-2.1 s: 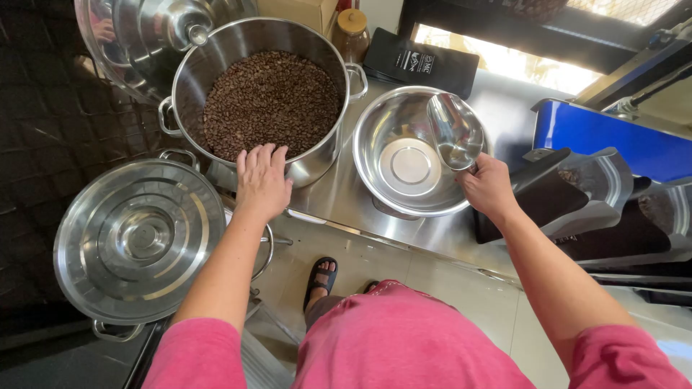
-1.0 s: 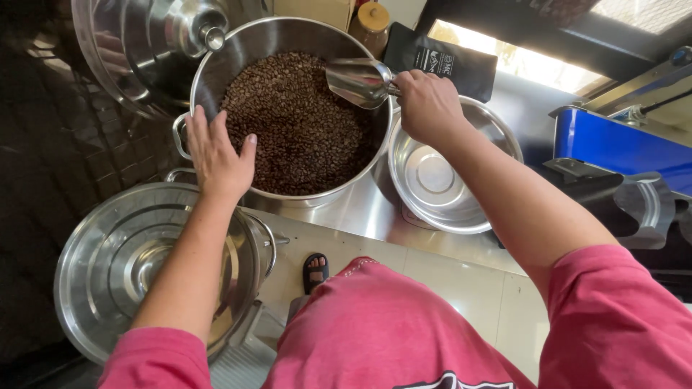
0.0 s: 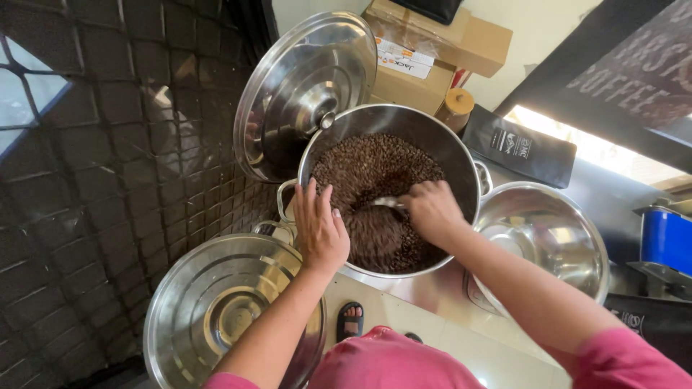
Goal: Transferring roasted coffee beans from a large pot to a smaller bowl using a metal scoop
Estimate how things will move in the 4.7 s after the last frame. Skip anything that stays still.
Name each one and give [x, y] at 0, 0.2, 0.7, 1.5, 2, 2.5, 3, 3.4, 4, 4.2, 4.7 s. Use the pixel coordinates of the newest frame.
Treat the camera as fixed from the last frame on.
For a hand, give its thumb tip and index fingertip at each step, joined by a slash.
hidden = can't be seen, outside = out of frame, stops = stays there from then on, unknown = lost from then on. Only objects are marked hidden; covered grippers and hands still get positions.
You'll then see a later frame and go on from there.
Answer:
metal scoop: [381, 207] [422, 166] [384, 196] [404, 152] [391, 211] [400, 170] [397, 219] [400, 157] [390, 192] [381, 209] [396, 195]
right hand: [409, 205]/[406, 206] [445, 168]/[449, 165] [409, 190]/[402, 188] [423, 148]/[426, 152] [407, 205]/[413, 204] [416, 175]/[418, 173] [403, 220]/[403, 222] [421, 166]/[421, 164] [408, 201]/[408, 199] [407, 213]/[403, 207] [435, 211]/[433, 204]

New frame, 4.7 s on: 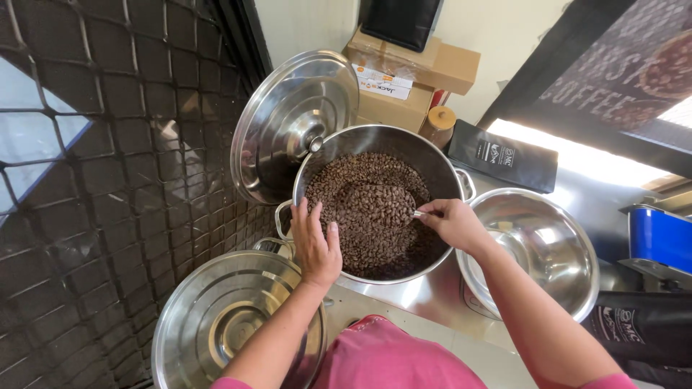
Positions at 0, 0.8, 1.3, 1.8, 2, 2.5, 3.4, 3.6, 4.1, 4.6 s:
metal scoop: [384, 205] [418, 205] [487, 220] [523, 253] [534, 209] [387, 199] [394, 208] [402, 203] [504, 218] [536, 237]
left hand: [333, 224]/[319, 203] [340, 223]/[328, 208] [337, 224]/[329, 208] [336, 226]/[328, 210] [338, 227]/[333, 210] stops
right hand: [421, 218]/[419, 212] [461, 226]/[452, 217] [533, 251]/[526, 238] [563, 277]/[559, 267] [572, 241]/[573, 230] [402, 202]/[405, 200] [431, 220]/[428, 212] [441, 217]/[438, 209] [549, 245]/[544, 234] [576, 264]/[574, 257]

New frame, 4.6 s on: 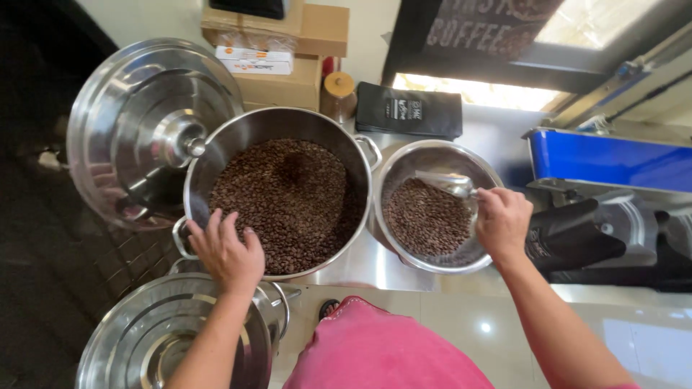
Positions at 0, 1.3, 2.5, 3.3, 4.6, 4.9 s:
metal scoop: [444, 184] [302, 190] [439, 208] [306, 213] [308, 191] [364, 183]
right hand: [481, 199]/[478, 194] [342, 194]/[340, 184] [475, 212]/[468, 210] [326, 210]/[328, 217] [349, 201]/[345, 194] [412, 200]/[404, 187]

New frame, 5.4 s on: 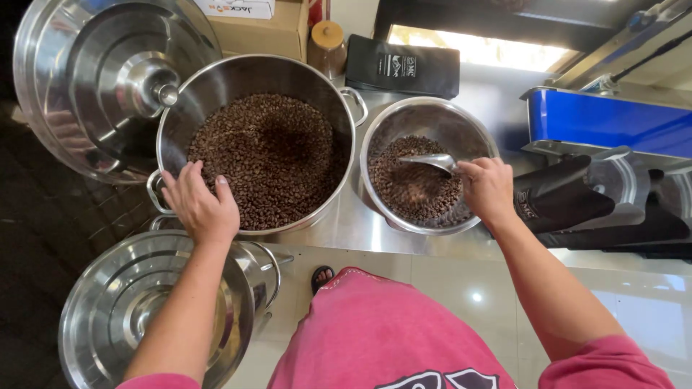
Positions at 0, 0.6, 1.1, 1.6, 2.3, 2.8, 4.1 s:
metal scoop: [429, 164] [285, 122] [270, 173] [280, 148] [395, 145] [445, 180] [286, 176]
left hand: [223, 180]/[201, 163] [218, 181]/[196, 163] [215, 184]/[192, 164] [215, 187]/[202, 171] [236, 189]/[232, 188] [231, 187]/[229, 188] [231, 193]/[218, 176]
right hand: [461, 173]/[456, 168] [320, 117]/[312, 115] [293, 165]/[292, 162] [318, 151]/[318, 144] [437, 164]/[432, 155] [479, 198]/[478, 191] [304, 173]/[305, 176]

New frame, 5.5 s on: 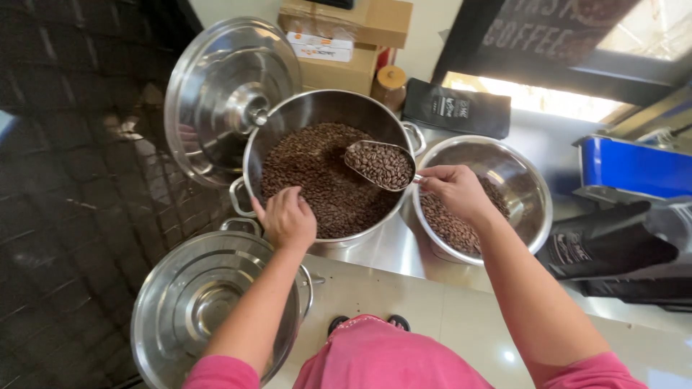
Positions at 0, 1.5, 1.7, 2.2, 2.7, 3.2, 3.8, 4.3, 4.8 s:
metal scoop: [382, 165] [505, 227] [507, 228] [509, 229] [510, 228] [510, 228] [510, 230] [510, 232] [507, 215]
right hand: [421, 180]/[415, 172] [536, 251]/[534, 244] [536, 250]/[535, 244] [540, 250]/[540, 243] [541, 250]/[541, 243] [542, 252]/[541, 243] [545, 252]/[543, 244] [545, 253]/[543, 245] [539, 242]/[536, 233]

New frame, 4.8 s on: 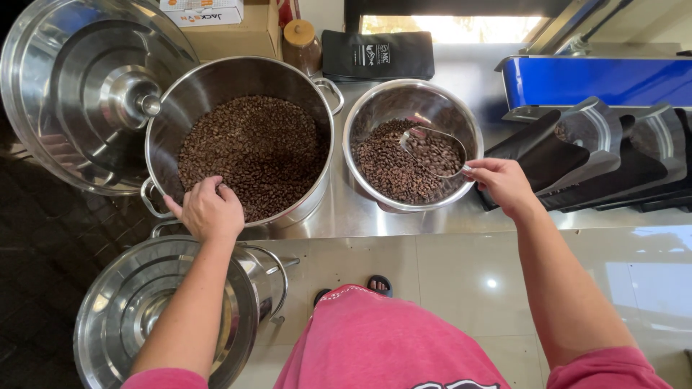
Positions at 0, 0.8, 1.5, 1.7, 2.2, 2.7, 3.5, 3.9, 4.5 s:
metal scoop: [436, 152] [307, 133] [272, 152] [277, 143] [233, 158] [174, 271] [165, 318] [170, 317] [176, 268]
round steel pot lid: [164, 320] [164, 320] [169, 327] [180, 317] [65, 344] [1, 357] [25, 347] [29, 356] [29, 356]
left hand: [221, 187]/[220, 182] [223, 187]/[222, 181] [266, 333]/[239, 319] [237, 369]/[235, 361] outside outside outside outside [189, 362]/[191, 352]
right hand: [468, 172]/[465, 164] [331, 136]/[328, 133] [308, 167]/[310, 160] [313, 165]/[314, 156] [275, 185]/[274, 176] [203, 259]/[195, 256] [193, 301]/[194, 293] [199, 299]/[198, 293] [228, 253]/[219, 249]

